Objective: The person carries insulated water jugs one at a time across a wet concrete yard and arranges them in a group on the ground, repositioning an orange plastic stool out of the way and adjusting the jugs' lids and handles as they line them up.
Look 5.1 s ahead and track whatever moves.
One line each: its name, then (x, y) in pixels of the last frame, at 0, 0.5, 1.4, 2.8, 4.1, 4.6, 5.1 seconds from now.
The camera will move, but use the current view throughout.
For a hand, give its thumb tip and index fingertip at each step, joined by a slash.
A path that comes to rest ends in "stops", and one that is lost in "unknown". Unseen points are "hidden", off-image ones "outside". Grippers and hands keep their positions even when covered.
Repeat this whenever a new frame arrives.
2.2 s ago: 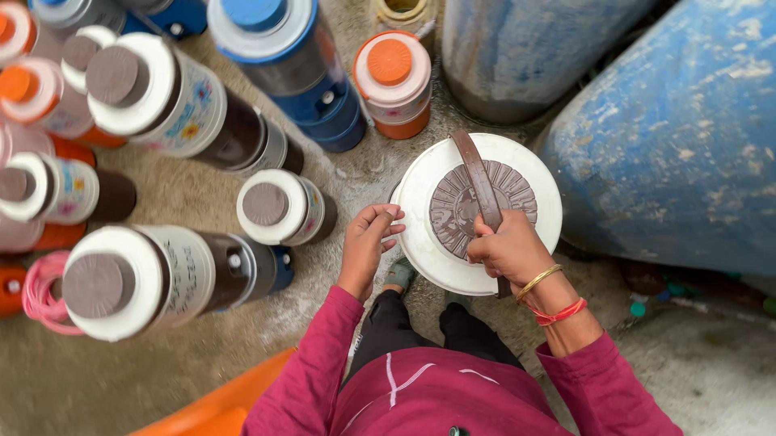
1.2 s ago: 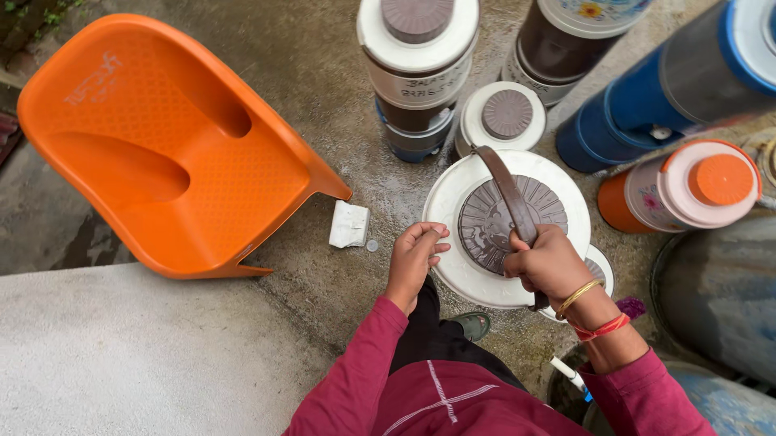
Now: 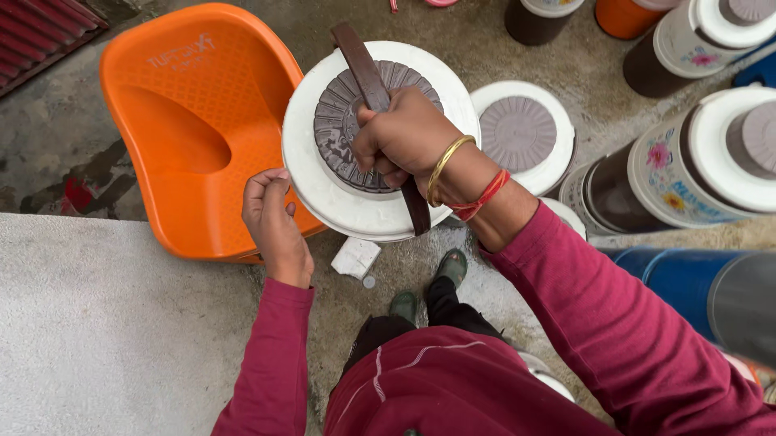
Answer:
white and brown insulated jug: (380, 139) (361, 16) outside outside outside outside outside
left hand: (280, 177)/(283, 174) (284, 120)/(288, 117) outside outside outside outside outside
right hand: (357, 157)/(375, 123) (347, 29)/outside outside outside outside outside outside

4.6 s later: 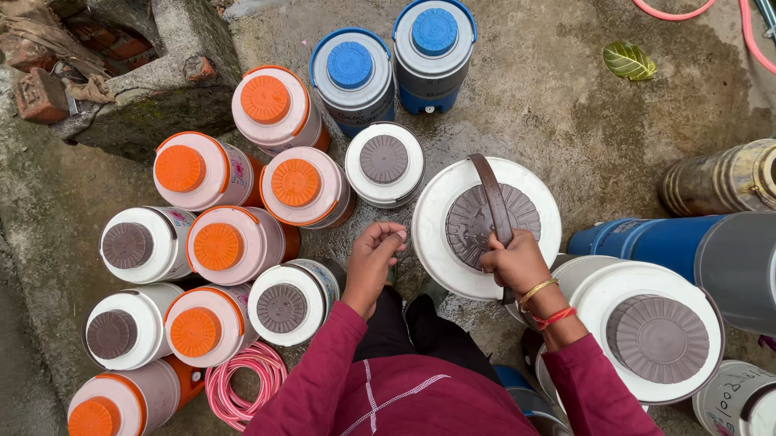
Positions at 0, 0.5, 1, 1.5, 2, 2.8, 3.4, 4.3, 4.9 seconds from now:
white and brown insulated jug: (485, 228) (526, 159) (506, 126) (470, 128) (463, 125) (462, 132) stops
left hand: (398, 234)/(405, 231) (411, 162)/(416, 161) (419, 154)/(421, 155) (416, 163)/(418, 163) (420, 161)/(421, 163) (422, 155)/(424, 157) (432, 156)/(434, 158) (444, 146)/(444, 147) (501, 101)/(502, 102)
right hand: (483, 263)/(503, 252) (535, 189)/(562, 177) (504, 153)/(519, 145) (468, 149)/(480, 144) (459, 147)/(469, 141) (453, 151)/(467, 153) (485, 139)/(492, 133) (503, 150)/(515, 133) (605, 143)/(610, 139)

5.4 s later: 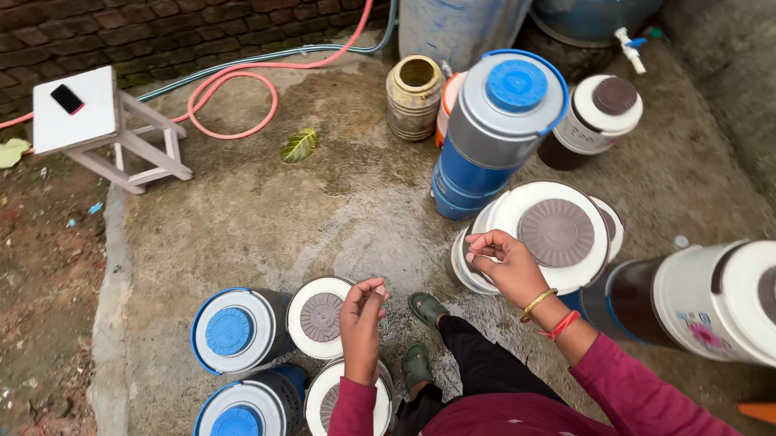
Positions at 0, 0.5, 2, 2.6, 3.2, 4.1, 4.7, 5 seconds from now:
left hand: (375, 292)/(380, 281) (555, 328)/(560, 323) (733, 281)/(726, 282) (735, 243)/(725, 243) (771, 265)/(751, 261) outside/(756, 221) outside/(768, 205) (762, 180)/(743, 182)
right hand: (470, 259)/(474, 252) (634, 369)/(642, 365) outside outside outside outside outside outside

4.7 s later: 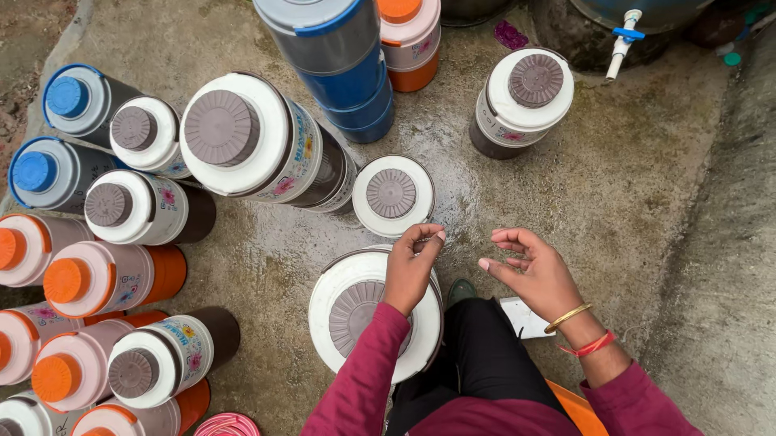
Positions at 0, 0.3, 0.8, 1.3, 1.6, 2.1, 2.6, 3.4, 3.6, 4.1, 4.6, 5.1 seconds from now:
white and brown insulated jug: (521, 103) (521, 103) (521, 103) (521, 103) (521, 103) (528, 105) (529, 108) (494, 81) (478, 75) (465, 63) stops
left hand: (440, 237)/(440, 233) (454, 205)/(453, 202) (498, 115)/(493, 116) (499, 113)/(487, 118) (490, 124)/(478, 130) (516, 115)/(480, 117) (525, 117)/(484, 108) (472, 122)/(449, 112) (456, 151)/(432, 147) (425, 179)/(389, 181) (439, 187)/(394, 181) (416, 192)/(399, 190)
right hand: (486, 266)/(494, 243) (537, 225)/(546, 205) (593, 117)/(601, 102) (578, 109)/(583, 89) (565, 121)/(558, 71) (541, 87)/(533, 49) (544, 89)/(533, 66) (518, 70)/(520, 67) (499, 70)/(504, 68) (469, 59)/(477, 57) (495, 32)/(496, 21) (494, 34)/(503, 45)

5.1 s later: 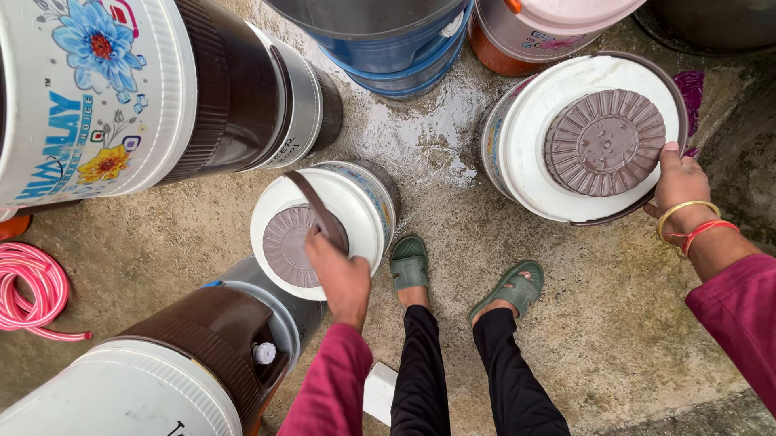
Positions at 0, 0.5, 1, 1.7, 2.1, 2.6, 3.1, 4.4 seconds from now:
white and brown floral insulated jug: (324, 229) (324, 227) (377, 215) (430, 179) (416, 174) (417, 175) (406, 175) (406, 175)
left hand: (351, 254)/(332, 235) (298, 237)/(315, 252) (362, 216)/(380, 231) (451, 181)/(456, 186) (475, 184)/(470, 175) (505, 218)/(488, 190) (460, 274)/(450, 255) outside
right hand: (669, 128)/(659, 147) (679, 132)/(662, 152) (685, 180)/(673, 193) (647, 209)/(637, 214) (615, 218)/(601, 226) (611, 197)/(572, 209) (582, 209)/(525, 223) outside/(179, 426)

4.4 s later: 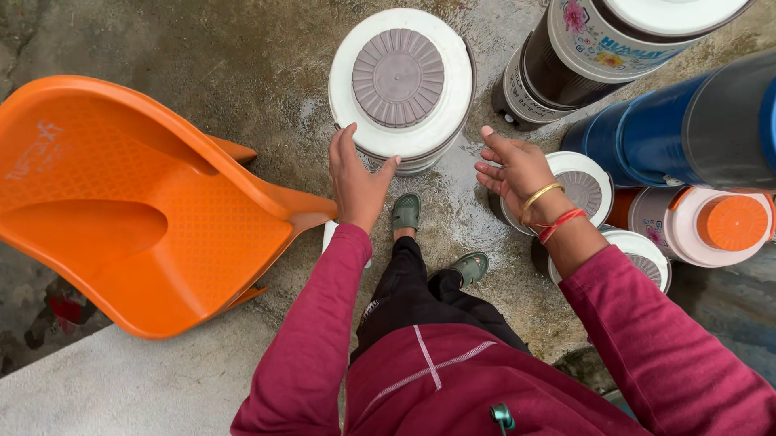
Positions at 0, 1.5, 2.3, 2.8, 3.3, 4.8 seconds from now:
white and brown insulated jug with handwriting: (401, 88) (413, 96) (413, 94) (441, 92) (555, 177) (651, 212)
left hand: (399, 160)/(351, 123) (393, 159)/(407, 119) (344, 151)/(336, 118) (355, 138)/(348, 116) (442, 168)/(440, 147) (479, 218)/(478, 196)
right hand: (489, 131)/(487, 144) (430, 106)/(448, 117) (378, 56)/(404, 75) (439, 62)/(480, 79) (559, 186)/(606, 189) (687, 213)/(719, 221)

